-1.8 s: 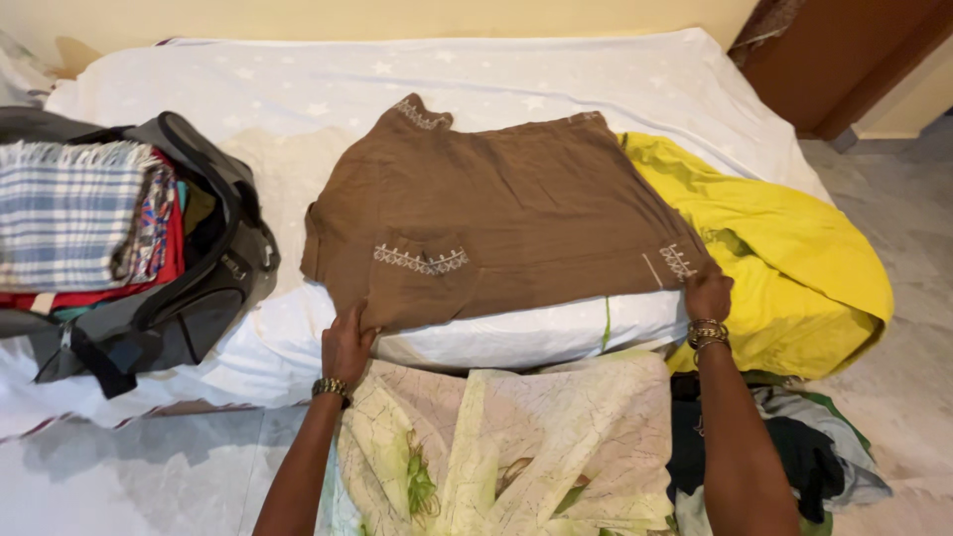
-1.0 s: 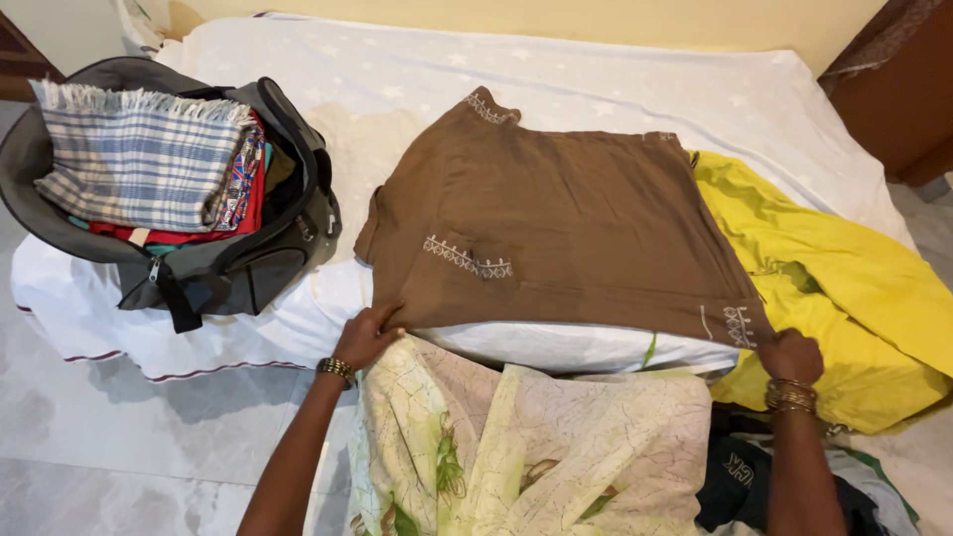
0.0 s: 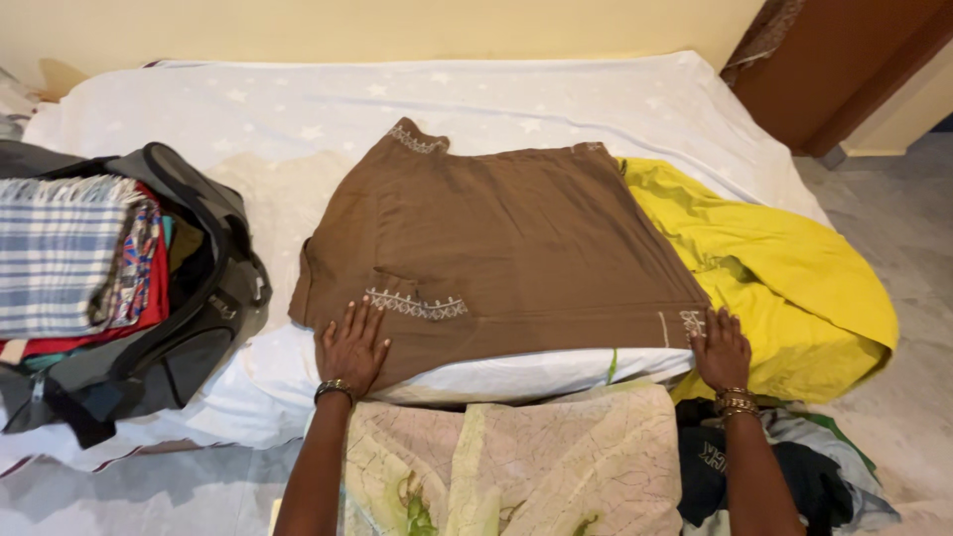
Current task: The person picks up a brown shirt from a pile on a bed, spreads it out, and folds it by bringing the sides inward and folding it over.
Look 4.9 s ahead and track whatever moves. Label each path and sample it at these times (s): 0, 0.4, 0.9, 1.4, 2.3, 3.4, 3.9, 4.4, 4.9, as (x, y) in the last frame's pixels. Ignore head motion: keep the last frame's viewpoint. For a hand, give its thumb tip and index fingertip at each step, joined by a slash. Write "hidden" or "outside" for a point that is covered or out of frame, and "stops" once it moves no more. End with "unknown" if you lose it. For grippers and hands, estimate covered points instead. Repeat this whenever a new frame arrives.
brown embroidered shirt: (491, 250) (494, 255) (502, 268) (499, 269) stops
left hand: (388, 341)/(380, 306) (385, 319)/(370, 297) (379, 286)/(367, 280) (369, 269)/(363, 273) (407, 292)/(388, 262) (404, 279)/(385, 257) (540, 237)/(530, 209) (534, 236)/(525, 207) (513, 224)/(512, 203)
right hand: (686, 327)/(708, 298) (601, 316)/(602, 309) (424, 303)/(423, 272) (448, 291)/(459, 287) (430, 323)/(433, 281) (566, 243)/(587, 223) (576, 240)/(597, 219) (545, 203)/(548, 176) (584, 158)/(595, 141)

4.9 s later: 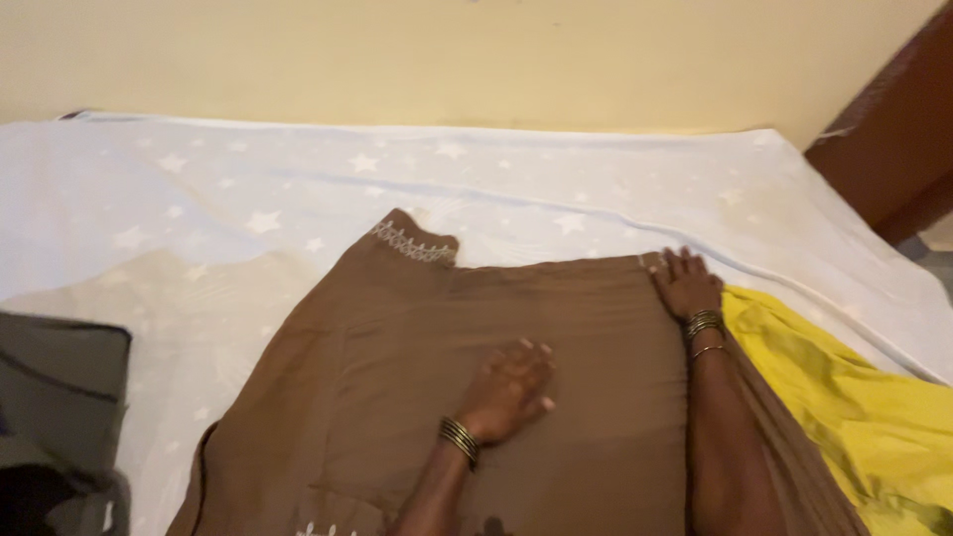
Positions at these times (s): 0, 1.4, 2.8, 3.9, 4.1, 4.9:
brown embroidered shirt: (509, 424) (509, 424) (515, 452) (510, 449) (512, 447) (512, 472)
left hand: (554, 405)/(554, 362) (463, 341)/(434, 301) (330, 305)/(315, 306) (366, 372)/(353, 313) (372, 339)/(343, 269) (308, 424)/(308, 385)
right hand: (651, 273)/(665, 249) (519, 301)/(528, 262) (503, 366)/(489, 362) (671, 260)/(666, 244) (681, 262)/(679, 253) (751, 375)/(758, 377)

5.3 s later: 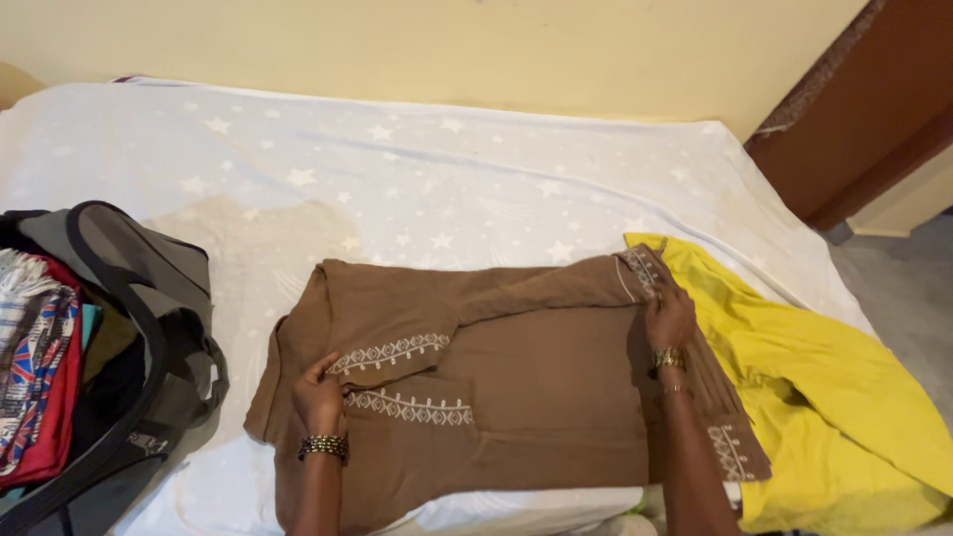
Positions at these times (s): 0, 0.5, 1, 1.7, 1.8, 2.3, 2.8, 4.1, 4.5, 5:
left hand: (334, 376)/(337, 354) (319, 376)/(321, 361) (318, 375)/(327, 355) (333, 366)/(311, 347) (348, 369)/(316, 338) (440, 402)/(440, 356) (406, 370)/(409, 349) (311, 346)/(278, 320) (290, 385)/(262, 353) (355, 397)/(347, 395)
right hand: (653, 294)/(655, 282) (638, 236)/(649, 241) (616, 278)/(632, 246) (548, 376)/(556, 349) (548, 375)/(557, 349) (663, 363)/(683, 347) (634, 331)/(630, 313) (544, 346)/(561, 306) (508, 361)/(516, 327) (453, 411)/(466, 401)

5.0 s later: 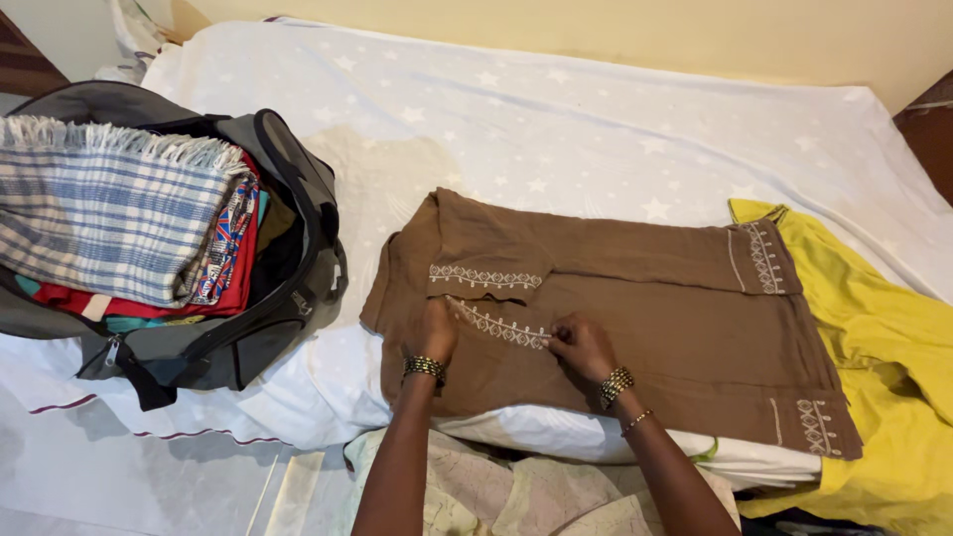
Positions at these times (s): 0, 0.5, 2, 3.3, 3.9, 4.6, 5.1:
left hand: (459, 315)/(450, 314) (445, 335)/(432, 293) (451, 309)/(448, 308) (415, 302)/(397, 312) (446, 276)/(429, 260) (450, 296)/(447, 288) (479, 366)/(493, 356)
right hand: (542, 341)/(554, 335) (542, 339)/(551, 308) (562, 306)/(568, 280) (547, 304)/(578, 265) (511, 335)/(513, 301) (539, 311)/(544, 298) (534, 384)/(517, 384)

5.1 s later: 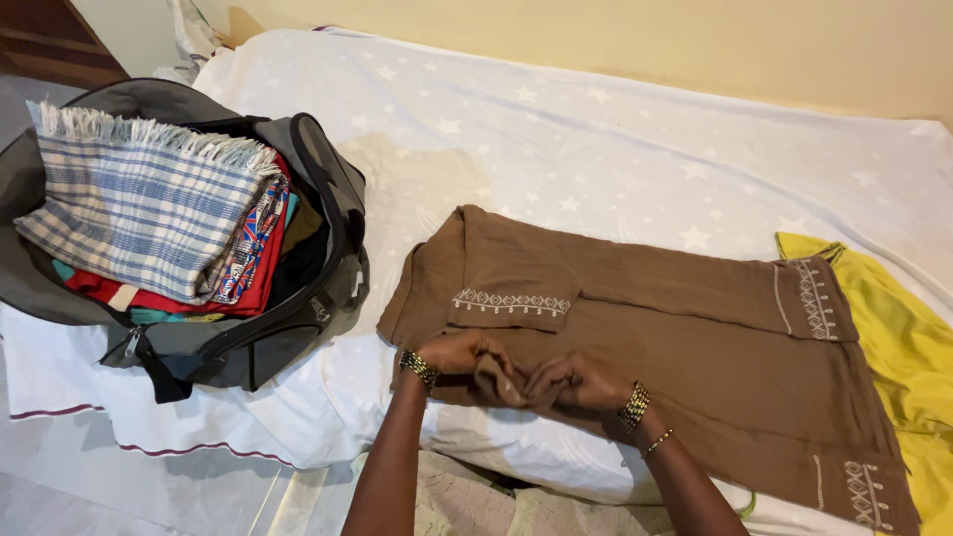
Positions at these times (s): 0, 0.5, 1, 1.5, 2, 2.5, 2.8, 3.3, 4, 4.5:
left hand: (497, 382)/(513, 373) (487, 278)/(489, 265) (537, 295)/(539, 286) (492, 284)/(477, 266) (473, 342)/(485, 322) (479, 323)/(456, 297) (529, 407)/(533, 359) (442, 300)/(435, 302) (533, 335)/(522, 296) (502, 314)/(500, 283)
right hand: (553, 406)/(536, 404) (581, 319)/(578, 295) (563, 325)/(587, 279) (541, 349)/(544, 341) (533, 391)/(531, 368) (541, 380)/(535, 366) (585, 349)/(584, 336) (550, 231)/(556, 190) (560, 369)/(573, 327) (590, 296)/(604, 270)

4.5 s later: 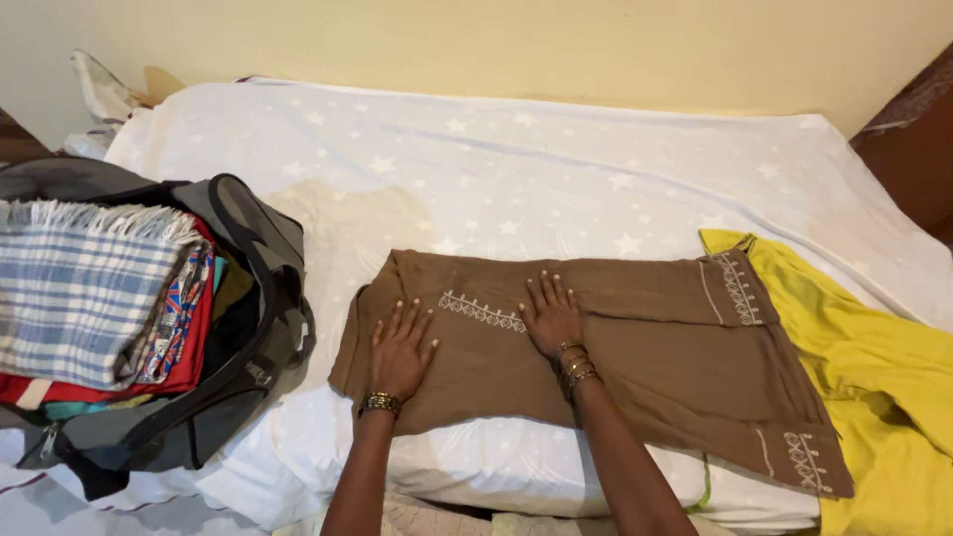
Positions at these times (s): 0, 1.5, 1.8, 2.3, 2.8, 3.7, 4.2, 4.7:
brown embroidered shirt: (569, 345) (562, 334) (558, 337) stops
left hand: (436, 339)/(430, 309) (420, 335)/(416, 306) (420, 335)/(413, 305) stops
right hand: (521, 305)/(531, 277) (760, 402)/(768, 395) (785, 352)/(782, 334) (739, 361)/(753, 344) (691, 338)/(720, 312) (673, 303)/(672, 293) (703, 313)/(724, 290) (577, 320)/(588, 302)

